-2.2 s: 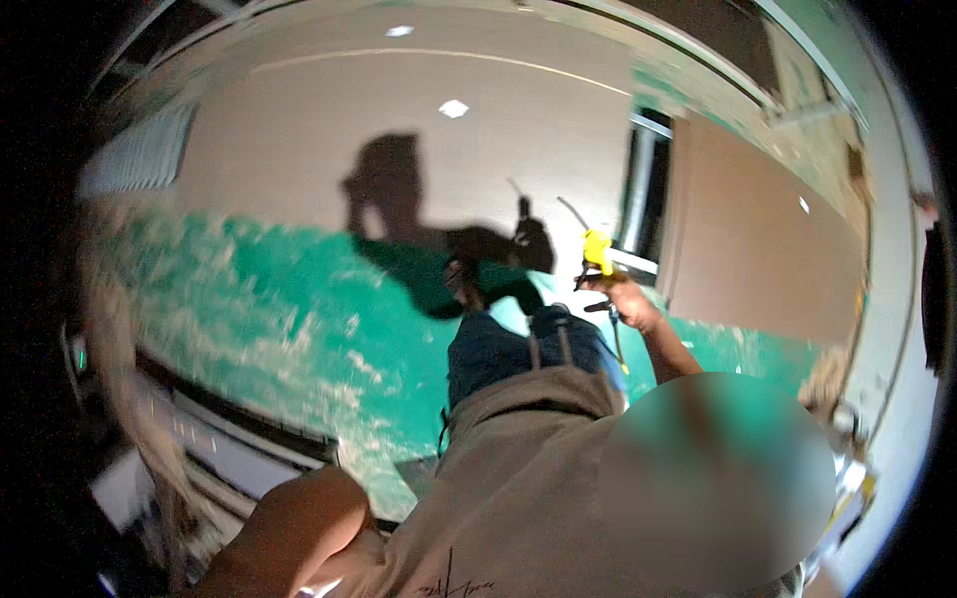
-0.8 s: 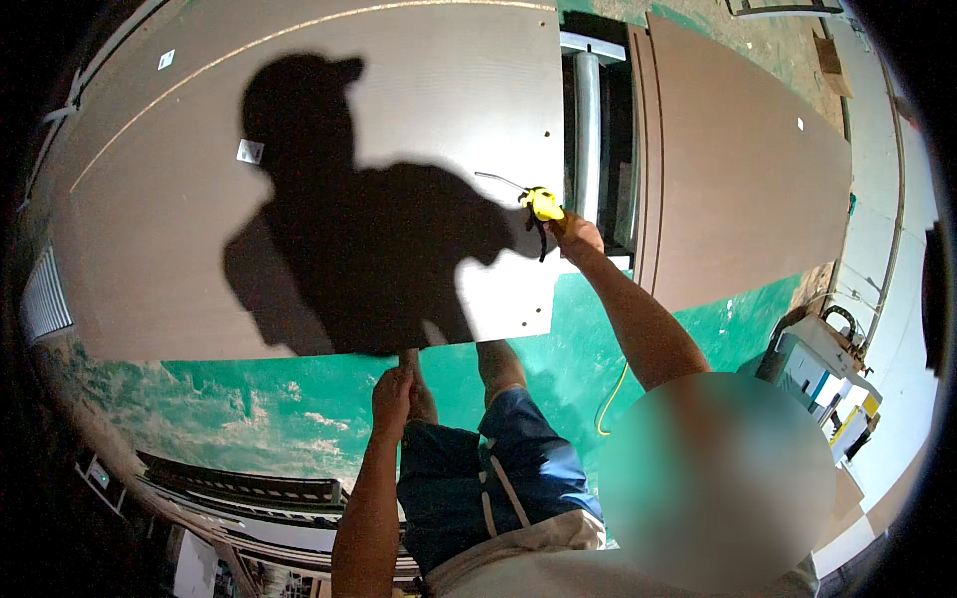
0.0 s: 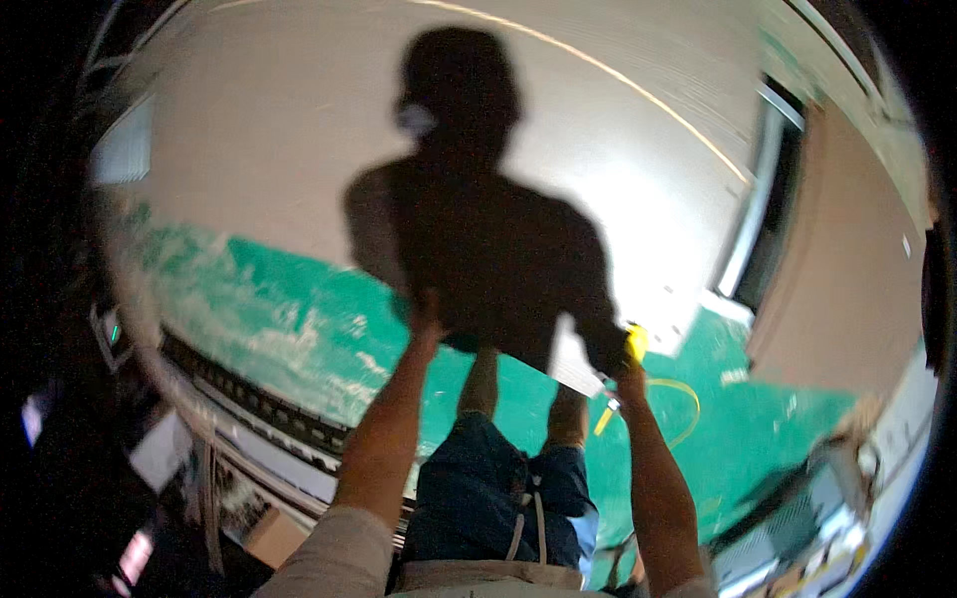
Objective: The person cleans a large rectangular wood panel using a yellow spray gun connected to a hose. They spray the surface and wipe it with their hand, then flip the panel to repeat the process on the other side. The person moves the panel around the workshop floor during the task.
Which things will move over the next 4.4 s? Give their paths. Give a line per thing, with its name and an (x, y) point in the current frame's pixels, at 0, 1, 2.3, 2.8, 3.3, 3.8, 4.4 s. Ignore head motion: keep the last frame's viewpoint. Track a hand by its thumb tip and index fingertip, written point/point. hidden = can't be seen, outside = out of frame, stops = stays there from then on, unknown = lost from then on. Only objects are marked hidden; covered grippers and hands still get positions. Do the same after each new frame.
large gray-brown grooved wood panel: (381, 157) (402, 235) (482, 301) (552, 337) (671, 375) (778, 445) (768, 493)
yellow air spray gun with hose: (636, 344) (541, 121) (624, 114) (823, 490) hidden hidden (804, 587)
left hand: (433, 289)/(437, 293) (357, 332)/(370, 328) (291, 350)/(334, 346) (350, 395)/(407, 375) (596, 511)/(597, 479) (734, 515)/(715, 497) (768, 533)/(752, 519)
right hand: (605, 380)/(610, 356) (559, 137)/(573, 114) (593, 172)/(646, 208) (756, 529)/(769, 468) unknown

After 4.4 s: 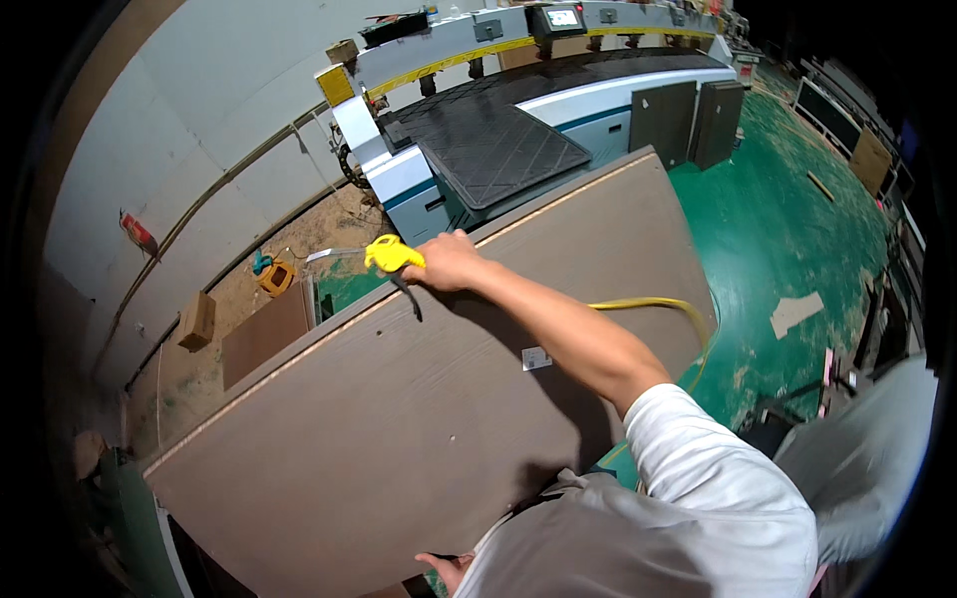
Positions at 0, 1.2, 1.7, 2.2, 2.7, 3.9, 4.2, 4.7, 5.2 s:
large gray-brown grooved wood panel: (464, 411) (535, 263) (524, 250) (505, 226) (496, 227) (488, 223) (514, 190) stops
yellow air spray gun with hose: (390, 254) (513, 126) (534, 122) (544, 156) (588, 179) (354, 265) (337, 215) (343, 206) (407, 182)
left hand: (415, 552)/(442, 538) (515, 292)/(528, 292) (509, 269)/(523, 274) (496, 255)/(508, 254) (447, 292)/(454, 288) (318, 328)/(314, 339) (340, 275)/(317, 280) (332, 227)/(312, 232) (355, 222)/(347, 212)
right hand: (403, 275)/(425, 265) (515, 129)/(525, 134) (535, 126)/(529, 131) (560, 151)/(565, 157) (603, 182)/(599, 193) (360, 253)/(364, 259) (340, 213)/(346, 214) (344, 212)/(347, 213) (413, 183)/(415, 191)

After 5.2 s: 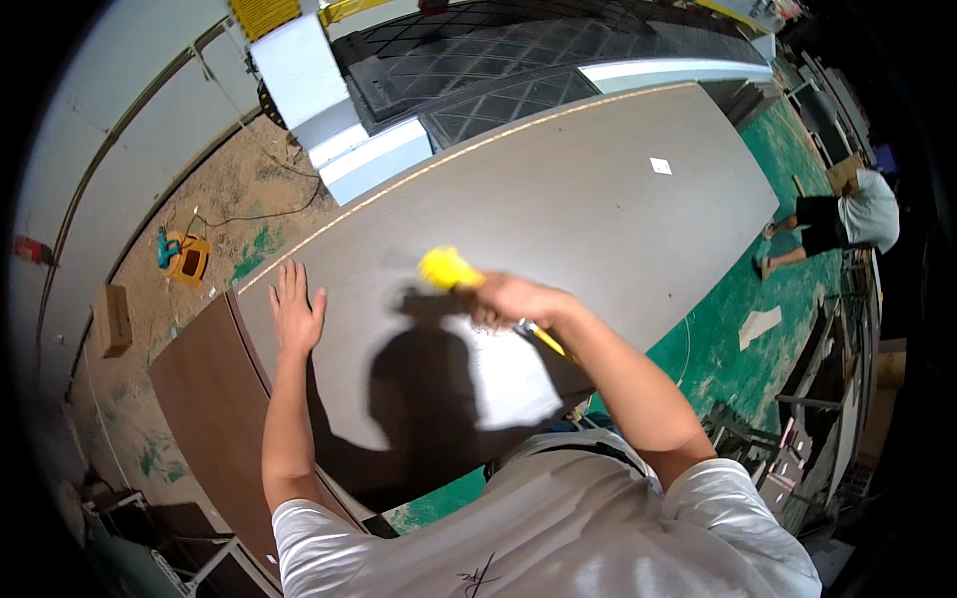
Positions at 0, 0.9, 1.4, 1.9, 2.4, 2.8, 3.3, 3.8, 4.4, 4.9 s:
yellow air spray gun with hose: (447, 269) (737, 353) (745, 313) (685, 180) (701, 116) (735, 132) (795, 219) (802, 218) (759, 136) (735, 99)
left hand: (322, 289)/(301, 264) (624, 332)/(608, 304) (676, 268)/(665, 239) (527, 160)/(491, 145) (598, 120)/(571, 98) (639, 112)/(617, 89) (712, 169)/(703, 146) (760, 208)/(749, 183) (717, 129)/(695, 108) (705, 115)/(687, 102)
right hand: (466, 283)/(463, 290) (746, 366)/(734, 357) (755, 324)/(745, 321) (696, 197)/(683, 202) (699, 124)/(692, 131) (739, 142)/(734, 151) (801, 230)/(794, 229) (809, 228)/(803, 225) (768, 144)/(759, 140) (744, 106)/(735, 106)

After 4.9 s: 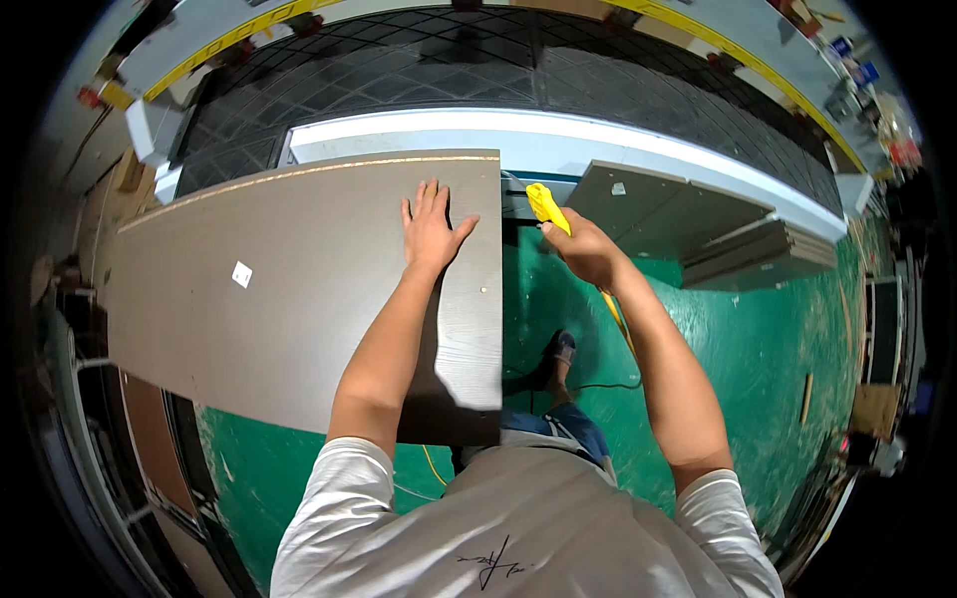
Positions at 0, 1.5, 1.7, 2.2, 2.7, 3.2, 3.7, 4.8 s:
yellow air spray gun with hose: (546, 206) (383, 398) (416, 451) (487, 480) (469, 480) (476, 480) stops
dark metal pliers: hidden outside outside outside (528, 153) (525, 141) (519, 164) (524, 165)
left hand: (475, 219)/(444, 189) (417, 368)/(430, 362) (427, 408)/(438, 403) (494, 459)/(482, 461) (480, 452)/(491, 456) stops
right hand: (547, 227)/(550, 222) outside outside outside (519, 171)/(517, 171) (522, 154)/(520, 162) (522, 177)/(525, 181) (524, 177)/(529, 171)

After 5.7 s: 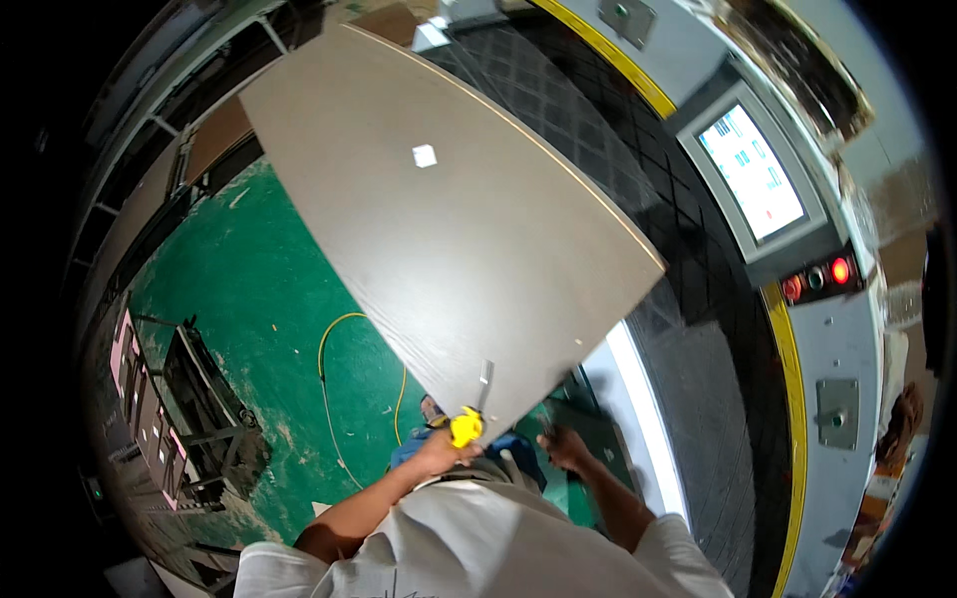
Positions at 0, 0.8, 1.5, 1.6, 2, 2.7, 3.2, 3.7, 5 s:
large gray-brown grooved wood panel: (392, 157) (393, 136) stops
yellow air spray gun with hose: (467, 428) (271, 354) (207, 200) (204, 191) (203, 135) (293, 31) (365, 22) (379, 44) (368, 34)
dark metal pliers: (549, 429) (452, 389) (285, 170) (273, 160) (265, 109) (293, 85) (275, 70) (292, 43) (339, 34)
left hand: (480, 448)/(476, 446) (272, 361)/(265, 338) (207, 199)/(200, 210) (204, 190)/(199, 200) (202, 136)/(199, 145) (289, 35)/(281, 38) (357, 29)/(363, 31) (376, 38)/(385, 40) (355, 31)/(359, 41)
right hand: (540, 437)/(547, 439) (449, 404)/(462, 392) (291, 175)/(288, 165) (275, 163)/(277, 152) (261, 109)/(264, 118) (292, 84)/(293, 85) (271, 65)/(281, 69) (296, 38)/(299, 44) (342, 27)/(342, 38)

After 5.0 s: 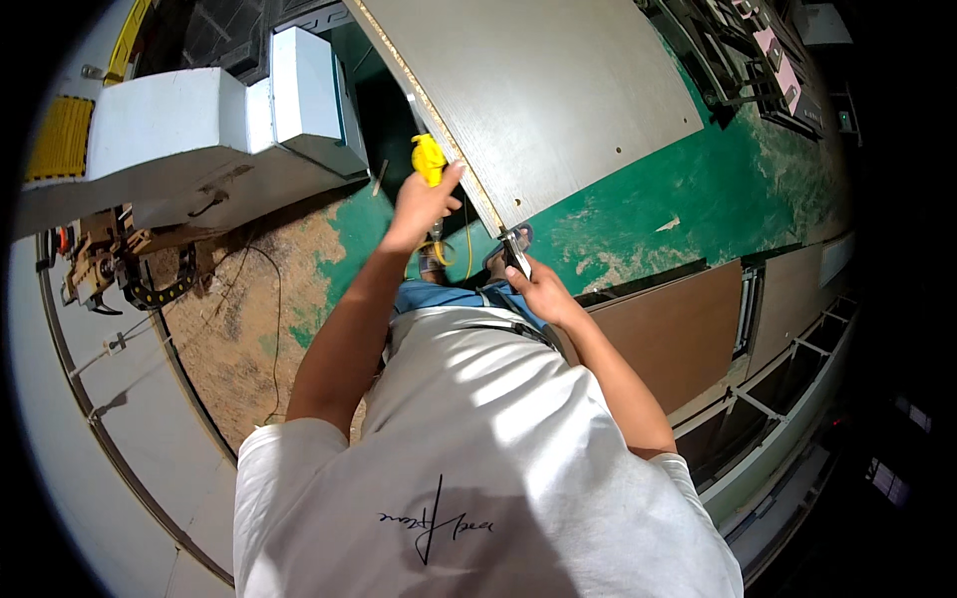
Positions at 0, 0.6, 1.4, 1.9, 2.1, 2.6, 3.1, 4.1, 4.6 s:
large gray-brown grooved wood panel: (516, 37) (521, 45) (518, 70) outside outside outside outside (374, 9) (374, 9)
yellow air spray gun with hose: (429, 158) (445, 155) (443, 160) (444, 211) (421, 236) (410, 291) (523, 270) (665, 178) hidden
dark metal pliers: (516, 256) (520, 253) (517, 260) (632, 303) (646, 323) (692, 219) (719, 131) outside hidden
left hand: (464, 167)/(457, 172) (489, 174)/(477, 183) (481, 176)/(469, 188) (485, 231)/(475, 237) (451, 232)/(448, 248) (408, 250)/(427, 259) (513, 234)/(519, 239) (642, 155)/(645, 156) (629, 87)/(632, 90)
right hand: (509, 269)/(510, 255) (508, 265)/(520, 259) (508, 268)/(519, 259) (627, 290)/(623, 303) (642, 312)/(638, 322) (690, 209)/(687, 219) (713, 125)/(713, 132) outside unknown

